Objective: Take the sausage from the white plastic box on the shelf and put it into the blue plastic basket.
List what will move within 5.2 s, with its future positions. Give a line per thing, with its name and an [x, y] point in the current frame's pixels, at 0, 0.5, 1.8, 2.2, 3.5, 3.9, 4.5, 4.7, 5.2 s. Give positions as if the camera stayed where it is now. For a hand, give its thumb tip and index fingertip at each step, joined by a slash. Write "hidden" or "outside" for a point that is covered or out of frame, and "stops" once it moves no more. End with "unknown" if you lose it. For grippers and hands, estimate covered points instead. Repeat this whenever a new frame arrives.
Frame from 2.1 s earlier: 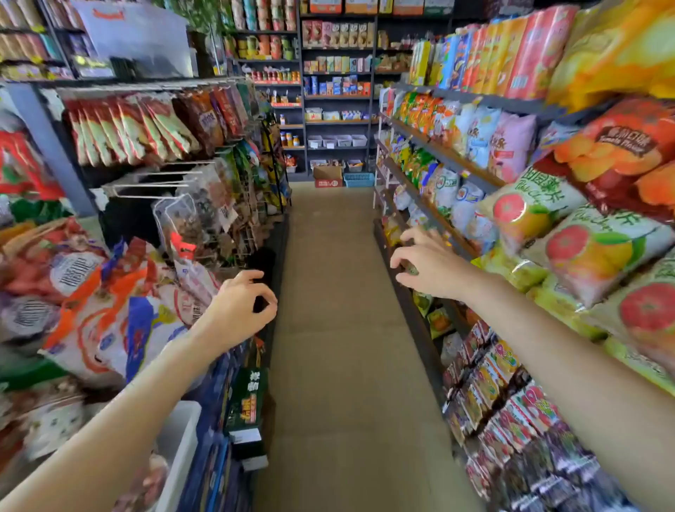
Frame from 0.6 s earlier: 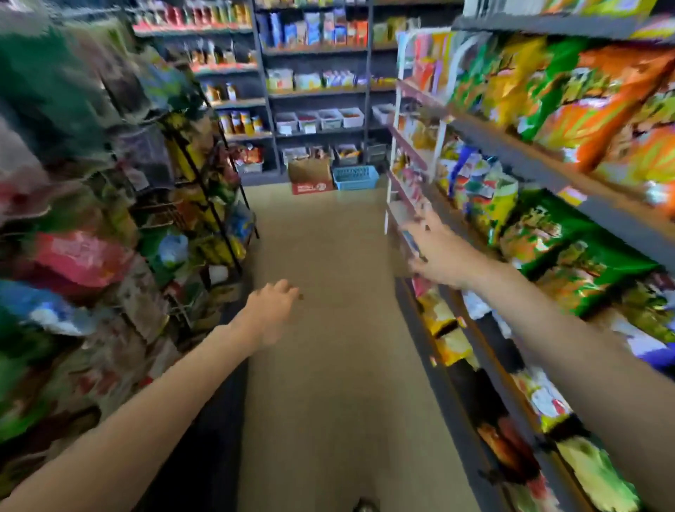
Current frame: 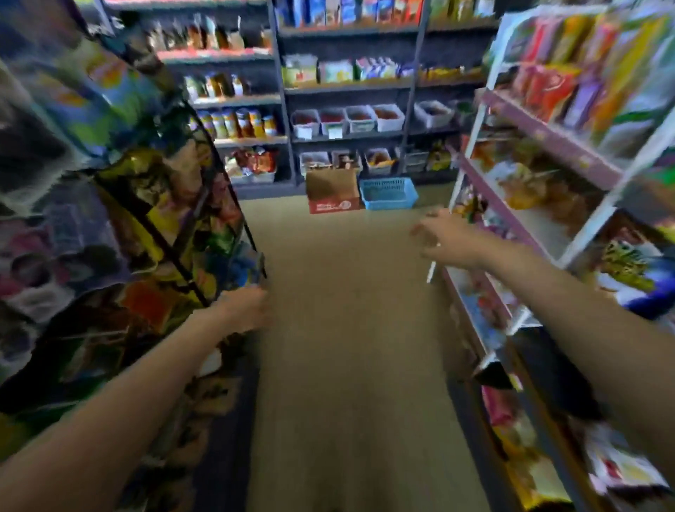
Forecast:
pair of orange sausages: hidden hidden hidden hidden [356, 121] [361, 114] [378, 111] [379, 111] [385, 146]
pair of orange sausages: hidden hidden hidden hidden hidden hidden [360, 117] [360, 117] [368, 155]
left hand: [268, 313]/[265, 309] [314, 181]/[312, 184] [326, 98]/[326, 100] [331, 100]/[330, 101] [349, 117]/[348, 108] [351, 114]/[350, 106] [363, 117]/[362, 117] [359, 122]/[358, 112] [372, 156]/[370, 158]
right hand: [419, 249]/[409, 230] [395, 143]/[395, 142] [364, 94]/[366, 94] [357, 100]/[359, 100] [360, 128]/[357, 117] [360, 116]/[359, 111] [377, 115]/[376, 110] [378, 114]/[375, 109] [382, 149]/[380, 143]

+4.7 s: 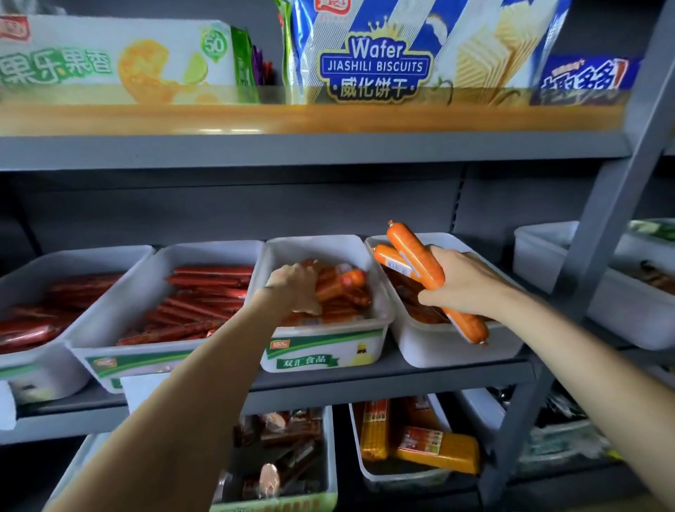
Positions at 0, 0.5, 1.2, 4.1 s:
pair of orange sausages: [430, 279] [484, 496] outside hidden
pair of orange sausages: [329, 287] outside outside outside
left hand: [325, 311]/[320, 266] outside outside outside
right hand: [424, 295]/[408, 265] outside/[446, 455] outside outside

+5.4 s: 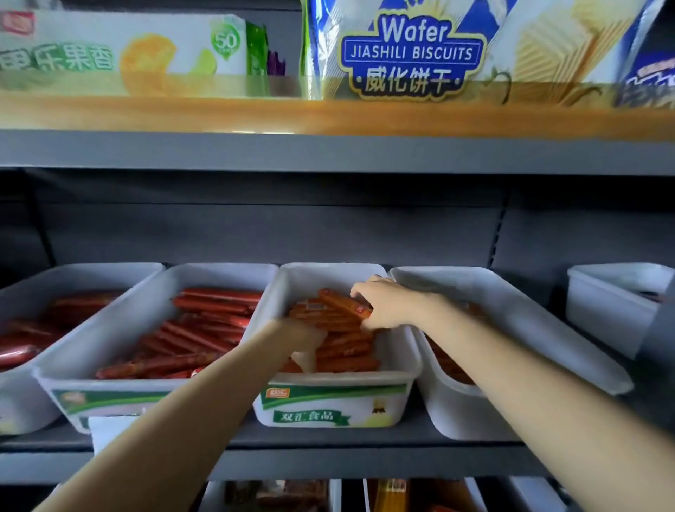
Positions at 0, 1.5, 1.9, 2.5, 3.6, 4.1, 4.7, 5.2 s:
handful of orange sausages: [346, 306] [357, 246] [418, 439] outside hidden hidden hidden hidden
handful of orange sausages: [332, 346] [329, 290] outside outside hidden hidden outside outside
small bunch of orange sausages: hidden [327, 341] [327, 341] hidden [329, 338] [364, 292] outside hidden
left hand: [320, 377]/[316, 343] [323, 301]/[325, 272] outside/[410, 496] outside [311, 323]/[292, 305] [294, 290]/[291, 280] outside [348, 354]/[355, 326]
right hand: [362, 323]/[355, 305] [348, 270]/[350, 251] unknown

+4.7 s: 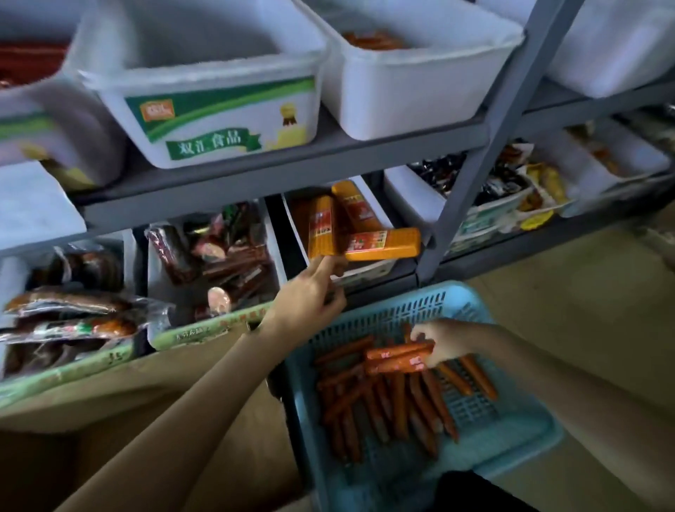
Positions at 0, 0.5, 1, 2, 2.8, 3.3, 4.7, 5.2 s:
bundle of orange sausages: hidden hidden hidden hidden outside [375, 64] [418, 323] hidden
left hand: [340, 285]/[344, 262] [224, 5]/outside [166, 16]/[177, 40] [319, 7]/[331, 18] outside [359, 88]/[362, 54] [405, 355]/[394, 305] [392, 93]/[400, 54]
right hand: [425, 364]/[414, 339] [355, 30]/[339, 4] [243, 84]/[229, 78] [393, 44]/[351, 29] [459, 6]/outside [407, 97]/[371, 66] [435, 339]/[407, 308] [431, 151]/[428, 108]

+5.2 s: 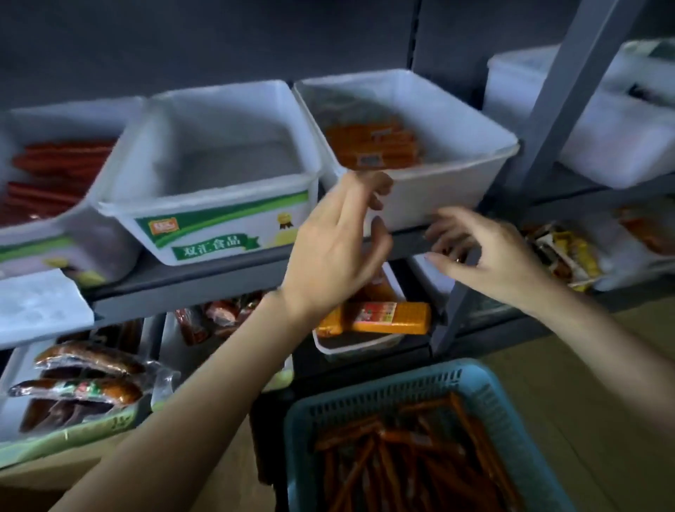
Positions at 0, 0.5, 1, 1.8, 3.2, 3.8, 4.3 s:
handful of orange sausages: [364, 133] [367, 140] [365, 134] [453, 60] [463, 436] [434, 460] hidden
handful of orange sausages: [378, 157] [378, 157] [378, 157] [401, 169] [372, 473] [359, 501] hidden
left hand: [374, 218]/[382, 185] [354, 108]/[330, 95] [342, 112]/[333, 104] [383, 211]/[369, 196] [387, 482]/[372, 471] [383, 321]/[387, 295] [348, 128]/[352, 108]
right hand: [423, 257]/[419, 217] [369, 169]/[358, 137] [371, 160]/[369, 134] [437, 104]/[459, 58] [453, 447]/[452, 406] [425, 303]/[412, 276] [389, 140]/[391, 169]

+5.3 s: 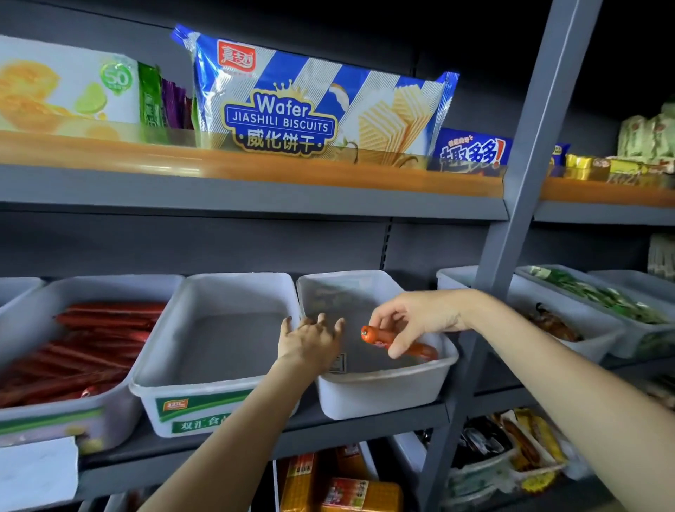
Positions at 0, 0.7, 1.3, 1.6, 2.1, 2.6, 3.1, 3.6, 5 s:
white plastic box with green label: [221, 350] [221, 350] [221, 350] [221, 350] [221, 350] [229, 339] [237, 355] [246, 357] [246, 357]
plain white plastic box: [374, 346] [374, 346] [374, 346] [374, 346] [374, 346] [390, 304] [373, 337] [390, 334] [390, 334]
single orange sausage: [399, 343] outside hidden hidden hidden hidden hidden hidden hidden
left hand: [322, 334]/[335, 313] outside outside [150, 480]/[168, 450] [287, 384]/[279, 352] [289, 405]/[275, 394] [288, 384]/[273, 375] [223, 353]/[216, 336] [39, 401]/[111, 334]
right hand: [387, 357]/[368, 343] outside outside [237, 460]/[223, 444] [368, 411]/[373, 389] [378, 402]/[367, 403] [382, 382]/[382, 380] [259, 353]/[262, 327] [102, 312]/[135, 285]

